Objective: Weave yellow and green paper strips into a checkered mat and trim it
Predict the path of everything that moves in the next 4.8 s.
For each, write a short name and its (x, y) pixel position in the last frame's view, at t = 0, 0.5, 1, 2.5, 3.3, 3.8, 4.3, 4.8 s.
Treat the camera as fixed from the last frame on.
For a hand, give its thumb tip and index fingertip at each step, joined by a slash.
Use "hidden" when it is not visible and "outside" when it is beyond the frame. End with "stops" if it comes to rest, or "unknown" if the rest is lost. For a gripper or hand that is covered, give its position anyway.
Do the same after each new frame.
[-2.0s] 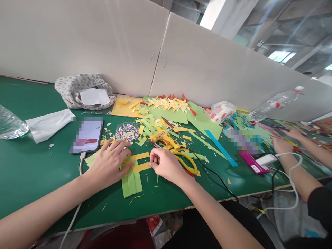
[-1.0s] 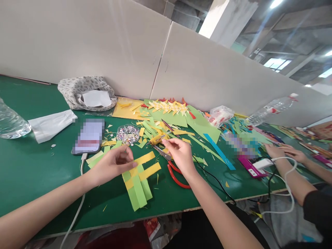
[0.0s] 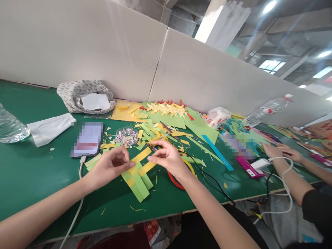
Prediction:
yellow and green woven paper mat: (136, 176) (134, 158) (136, 158) (124, 144) (119, 143) (132, 165) (134, 168) (134, 169)
scissors with red and yellow handles: (175, 174) (175, 174) (175, 174) (166, 156) (163, 164) (172, 172) (174, 175) (174, 175)
left hand: (135, 163)/(127, 163) (129, 149)/(121, 146) (134, 160)/(132, 153) (127, 147)/(124, 144) (124, 143)/(120, 141) (135, 165)/(131, 164) (130, 159)/(128, 142) (134, 171)/(135, 166)
right hand: (149, 159)/(151, 145) (161, 142)/(162, 143) (146, 155)/(147, 158) (159, 164)/(165, 148) (158, 168)/(164, 155) (166, 160)/(170, 159) (143, 164)/(149, 163) (142, 164)/(137, 154)

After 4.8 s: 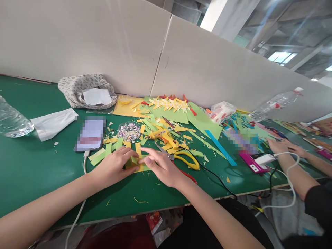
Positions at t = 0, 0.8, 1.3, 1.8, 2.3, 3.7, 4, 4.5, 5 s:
yellow and green woven paper mat: (137, 163) (141, 162) (140, 164) (140, 163) (140, 164) (141, 162) (142, 162) (141, 163) (136, 154)
yellow hot glue gun: (165, 137) (164, 136) (158, 143) (158, 142) (156, 143) (165, 135) stops
left hand: (137, 165)/(138, 160) (135, 165)/(139, 165) (137, 165)/(139, 164) (136, 165)/(137, 164) (136, 165)/(137, 163) (137, 165)/(136, 166) (136, 167)/(140, 166) (136, 165)/(142, 161) (137, 154)/(135, 140)
right hand: (145, 158)/(139, 148) (163, 140)/(167, 132) (164, 149)/(166, 142) (165, 147)/(169, 145) (165, 147)/(169, 146) (150, 159)/(157, 154) (148, 160)/(156, 157) (149, 161)/(152, 156) (149, 153)/(152, 152)

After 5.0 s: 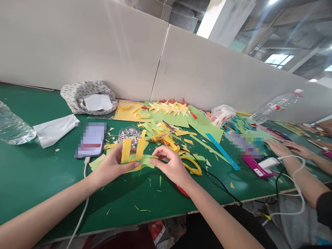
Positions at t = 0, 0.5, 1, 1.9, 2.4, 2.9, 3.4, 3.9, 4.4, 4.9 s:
yellow and green woven paper mat: (136, 160) (128, 150) (122, 144) (124, 142) (125, 145) (126, 148) stops
scissors with red and yellow handles: (188, 169) (178, 170) (191, 147) (156, 163) (154, 164) (152, 167) stops
left hand: (138, 160)/(135, 145) (133, 152)/(131, 147) (127, 145)/(126, 141) (128, 146)/(129, 142) (133, 151)/(132, 148) (133, 152)/(135, 149) (135, 153)/(137, 152) stops
right hand: (149, 159)/(153, 157) (191, 180)/(187, 167) (180, 157)/(188, 155) (148, 165)/(164, 157) (148, 167)/(164, 158) (147, 167)/(162, 158) (146, 168)/(160, 159) (146, 170)/(159, 159) (145, 170)/(160, 163) (147, 170)/(160, 163)

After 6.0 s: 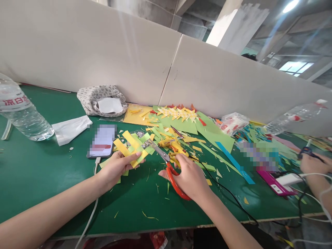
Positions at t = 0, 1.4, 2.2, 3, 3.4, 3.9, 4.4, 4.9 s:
yellow and green woven paper mat: (135, 150) (148, 169) (152, 166) (148, 169) stops
scissors with red and yellow handles: (170, 167) (174, 162) (181, 157) (160, 174) stops
left hand: (142, 153)/(141, 151) (147, 162)/(151, 164) (145, 155)/(143, 157) (143, 155)/(140, 157) (143, 155)/(140, 155) (143, 158)/(142, 156) (143, 156)/(142, 156) (143, 155)/(140, 157)
right hand: (162, 169)/(176, 167) (160, 164)/(169, 161) (168, 157)/(178, 155) (156, 173)/(167, 167) (158, 173)/(166, 165) (155, 176)/(164, 168) (155, 176)/(165, 169) (154, 177)/(165, 174)

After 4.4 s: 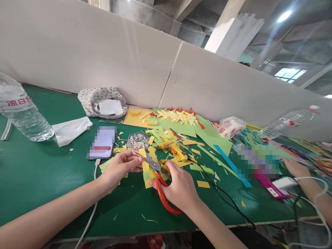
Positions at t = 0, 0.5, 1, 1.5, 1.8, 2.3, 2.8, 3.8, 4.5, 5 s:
yellow and green woven paper mat: (149, 173) (148, 172) (149, 173) (148, 175) (147, 177) (147, 177) (146, 162) (140, 177) (138, 170) (137, 167)
scissors with red and yellow handles: (159, 176) (159, 176) (159, 177) (158, 177) (157, 178) (157, 178) (176, 162) (166, 168) (158, 177) (160, 174)
left hand: (144, 159)/(142, 158) (143, 157)/(141, 159) (143, 157)/(141, 158) (143, 155)/(140, 158) (143, 158)/(140, 160) (144, 158)/(142, 159) (137, 149)/(133, 154) (147, 165)/(142, 162) (142, 156)/(136, 156) (138, 152)/(133, 153)
right hand: (155, 179)/(164, 172) (153, 179)/(165, 176) (153, 179)/(165, 177) (153, 180)/(163, 176) (152, 182)/(164, 179) (152, 180)/(164, 180) (167, 163)/(176, 165) (155, 169)/(163, 168) (153, 177)/(163, 173) (154, 175)/(166, 168)

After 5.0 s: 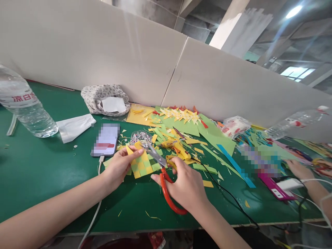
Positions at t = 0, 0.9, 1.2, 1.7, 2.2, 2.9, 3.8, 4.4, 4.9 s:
yellow and green woven paper mat: (141, 165) (142, 168) (143, 168) (144, 169) (144, 168) (144, 172) (141, 170) stops
scissors with red and yellow handles: (164, 173) (156, 173) (157, 173) (159, 173) (160, 172) (164, 172) (162, 176) stops
left hand: (143, 150)/(137, 151) (145, 154)/(141, 155) (146, 155)/(142, 155) (147, 155)/(143, 156) (147, 154)/(143, 155) (150, 159)/(144, 160) (148, 155)/(146, 157) (147, 152)/(146, 156) (146, 152)/(144, 156)
right hand: (158, 173)/(170, 167) (149, 173)/(162, 169) (151, 173)/(163, 168) (153, 174)/(165, 173) (154, 172)/(166, 175) (158, 171)/(170, 173) (156, 178)/(168, 176) (154, 178)/(166, 179) (154, 177)/(167, 181)

